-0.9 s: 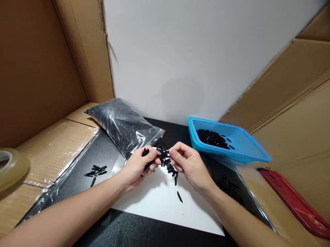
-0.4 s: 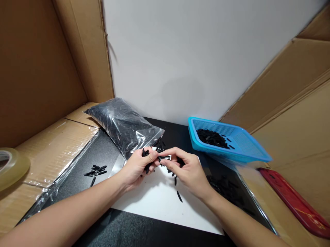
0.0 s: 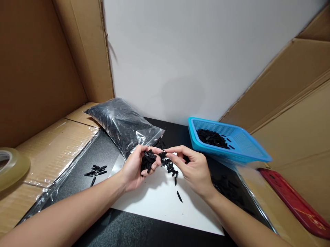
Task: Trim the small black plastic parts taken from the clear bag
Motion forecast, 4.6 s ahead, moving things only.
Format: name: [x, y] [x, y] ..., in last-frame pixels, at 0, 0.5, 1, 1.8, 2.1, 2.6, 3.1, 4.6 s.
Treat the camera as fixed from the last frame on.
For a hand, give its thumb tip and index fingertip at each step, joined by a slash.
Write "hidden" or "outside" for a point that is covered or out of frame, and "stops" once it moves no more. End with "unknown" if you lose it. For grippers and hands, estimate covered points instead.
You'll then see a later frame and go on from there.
handful of small black plastic parts: [148, 161] [148, 164] [148, 165] [150, 166] [150, 165] [151, 168] stops
few small black plastic parts: [185, 159] [184, 156] [178, 158] [180, 159] [180, 159] [181, 160] [178, 161] [176, 163]
left hand: [150, 146]/[160, 152] [154, 144]/[155, 158] [156, 151]/[158, 156] [158, 148]/[160, 155] [155, 153]/[165, 153] [158, 154]/[168, 154] [158, 159]/[165, 148] [157, 144]/[170, 156]
right hand: [167, 153]/[163, 153] [169, 149]/[170, 154] [175, 146]/[176, 154] [166, 152]/[166, 158] [167, 149]/[170, 157] [175, 146]/[179, 154] [161, 157]/[158, 159] [160, 160]/[155, 161]

